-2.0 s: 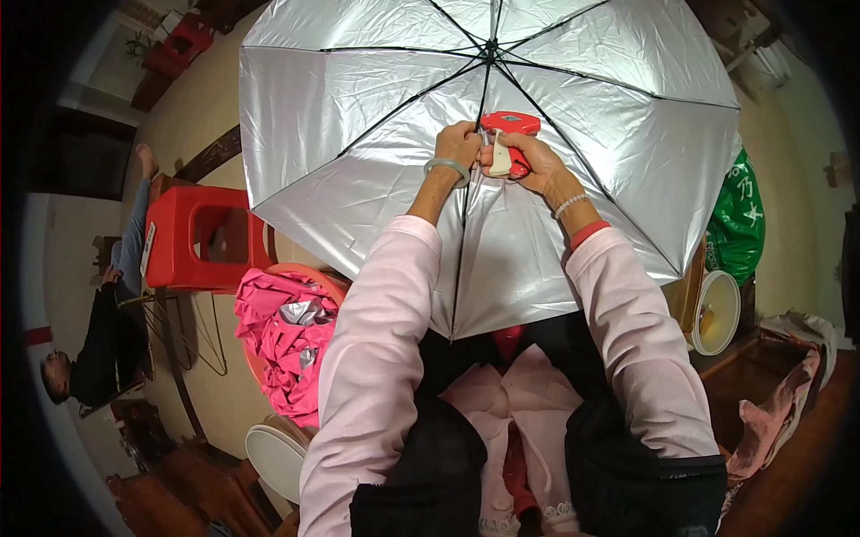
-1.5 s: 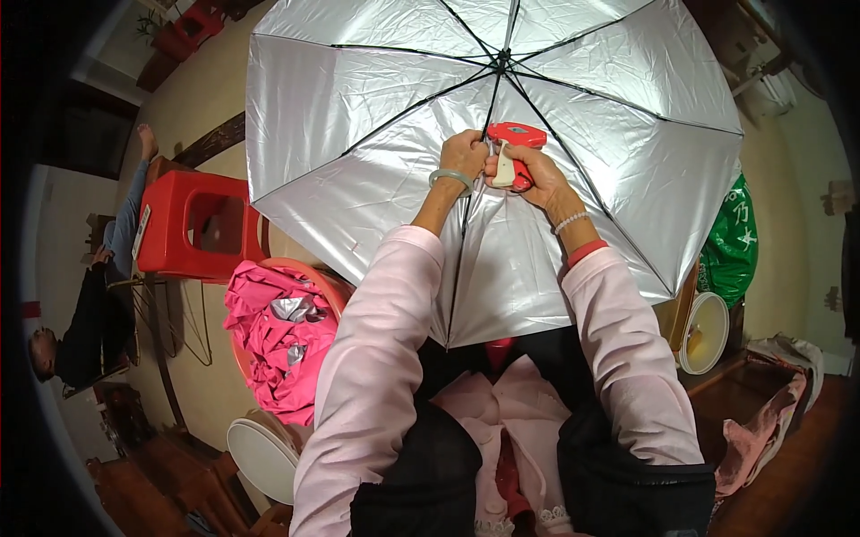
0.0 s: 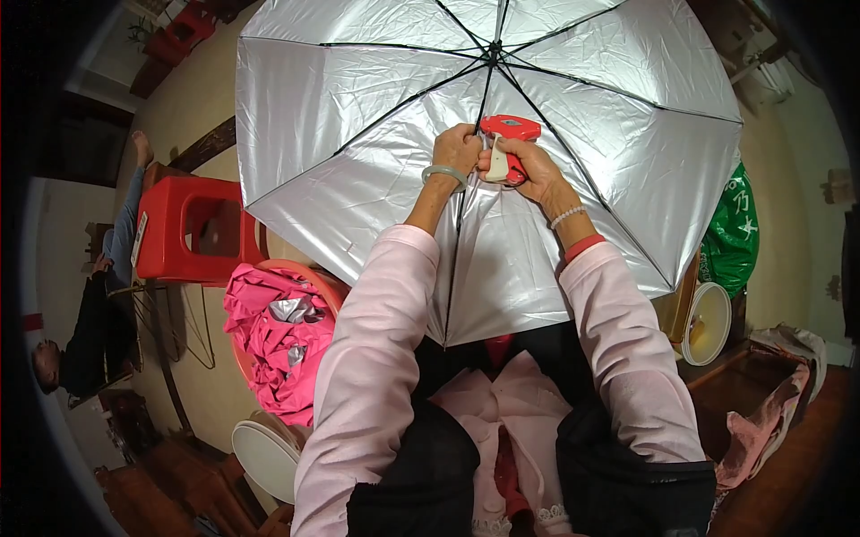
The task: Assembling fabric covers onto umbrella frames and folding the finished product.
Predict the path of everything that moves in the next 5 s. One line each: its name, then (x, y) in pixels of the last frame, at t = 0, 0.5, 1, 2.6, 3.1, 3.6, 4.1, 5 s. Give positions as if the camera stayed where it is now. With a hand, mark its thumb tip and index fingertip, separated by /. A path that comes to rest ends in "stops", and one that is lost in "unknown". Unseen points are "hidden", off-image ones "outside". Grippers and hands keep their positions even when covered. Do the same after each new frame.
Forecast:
red and white tagging gun: hidden (508, 142) (508, 143) (509, 141) (512, 137) (535, 131) (526, 131) (512, 138)

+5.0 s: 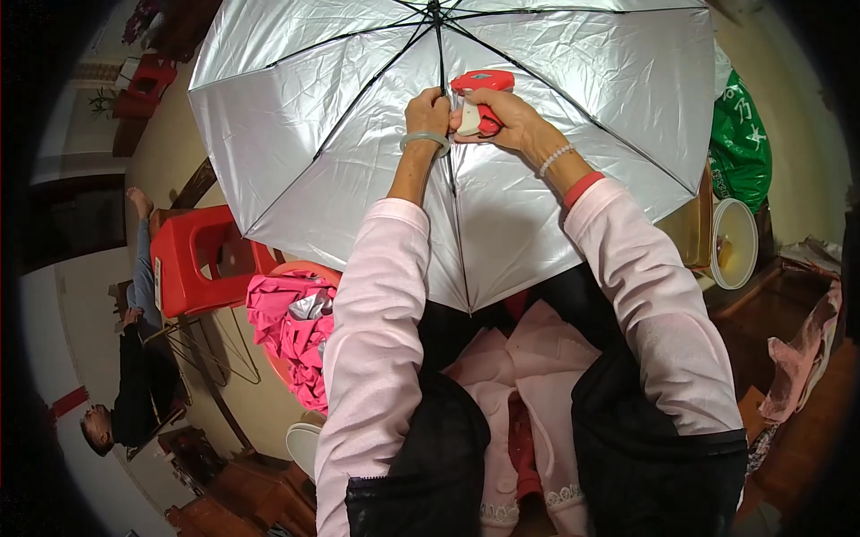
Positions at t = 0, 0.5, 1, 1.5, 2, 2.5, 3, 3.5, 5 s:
pink umbrella with silver lining: (438, 54) (440, 48) (441, 49) (439, 49) (445, 49) (446, 46) (445, 49) (446, 47) (452, 40)

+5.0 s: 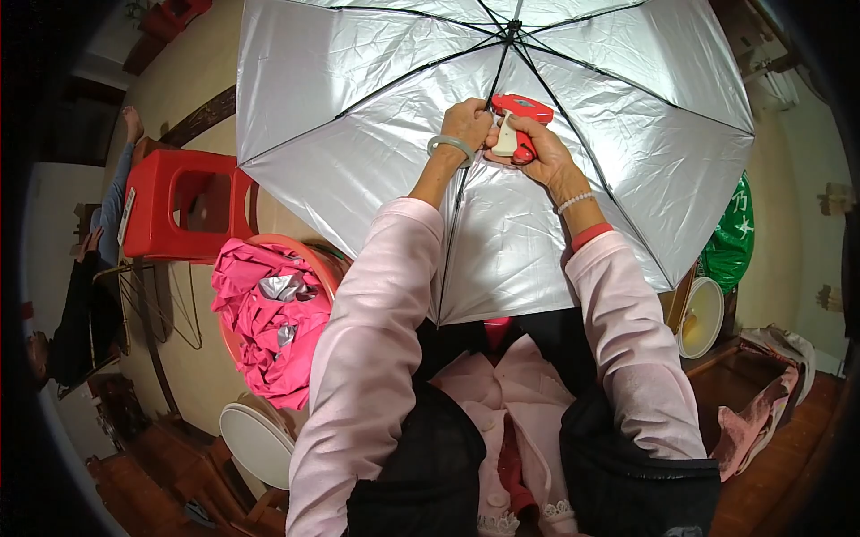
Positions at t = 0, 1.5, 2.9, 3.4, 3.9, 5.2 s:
red and white tagging gun: (517, 124) (518, 123) (518, 123) (518, 122) (519, 121) (570, 109)
right hand: (512, 120)/(500, 121) (513, 119)/(502, 119) (514, 120)/(502, 120) (514, 120)/(501, 119) (515, 116)/(502, 119) (558, 106)/(547, 104)

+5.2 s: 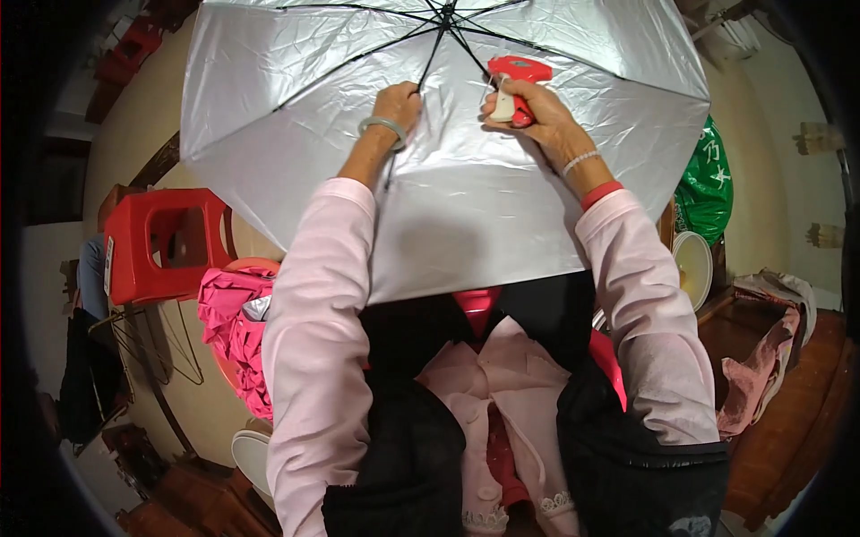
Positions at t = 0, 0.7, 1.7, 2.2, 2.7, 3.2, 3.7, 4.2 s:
pink umbrella with silver lining: (447, 56) (445, 57) (451, 99) (451, 99) (451, 99) (451, 99) (451, 99) (458, 85)
red and white tagging gun: (516, 86) (503, 129) (505, 190) (532, 199) (715, 261) (637, 210) hidden hidden
left hand: (413, 94)/(414, 95) (462, 106)/(456, 103) (607, 425)/(605, 401) outside outside (586, 459)/(602, 461) (552, 340)/(563, 328) (514, 274)/(511, 274)
right hand: (502, 85)/(492, 85) (495, 128)/(483, 128) (503, 187)/(479, 185) (537, 199)/(503, 183) (715, 263)/(704, 253) (631, 219)/(644, 211) (624, 251)/(625, 238) (626, 192)/(631, 181)

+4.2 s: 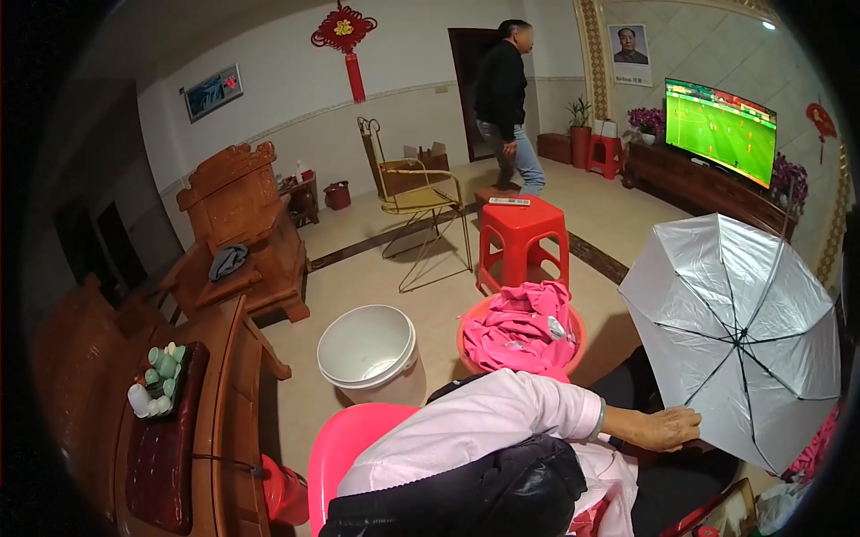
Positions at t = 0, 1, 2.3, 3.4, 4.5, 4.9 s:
left hand: (679, 446)/(683, 437) (623, 455)/(621, 453) (614, 470)/(616, 468) (694, 426)/(698, 433) (684, 452)/(679, 459) (682, 454)/(680, 463)

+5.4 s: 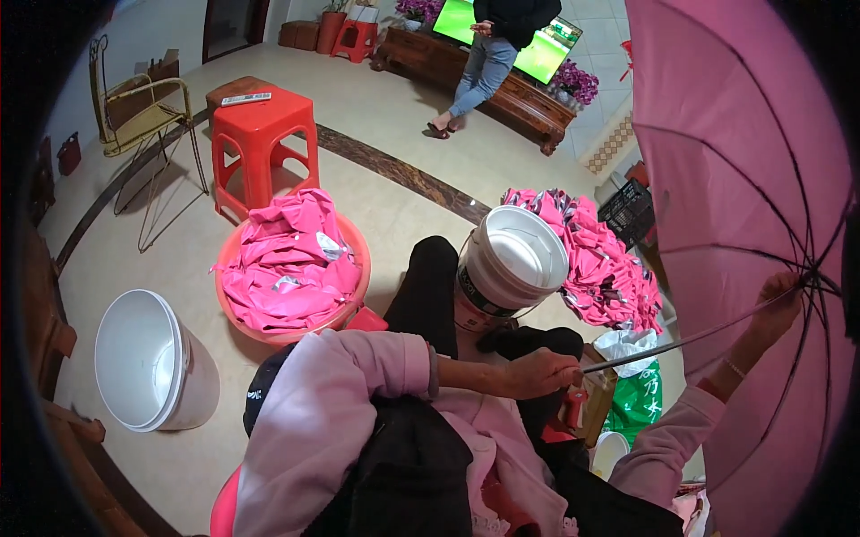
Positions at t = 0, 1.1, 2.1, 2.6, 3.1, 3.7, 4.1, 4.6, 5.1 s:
pink umbrella with silver lining: (779, 271) (693, 221) (576, 161) (549, 170) (582, 180) (531, 178) (563, 183) (541, 177) (517, 171)
left hand: (580, 372)/(576, 381) (568, 337)/(574, 332) (544, 134)/(538, 128) (533, 187)/(531, 186) (536, 180)/(551, 177) (484, 175)/(488, 162) (575, 163)/(557, 148) (568, 192)/(553, 172) (534, 191)/(532, 176)
right hand: (798, 285)/(795, 281) (678, 240)/(675, 239) (529, 228)/(515, 230) (509, 237)/(501, 247) (585, 141)/(618, 127) (595, 166)/(567, 136) (581, 161)/(579, 144) (578, 187)/(523, 180) (551, 204)/(504, 195)

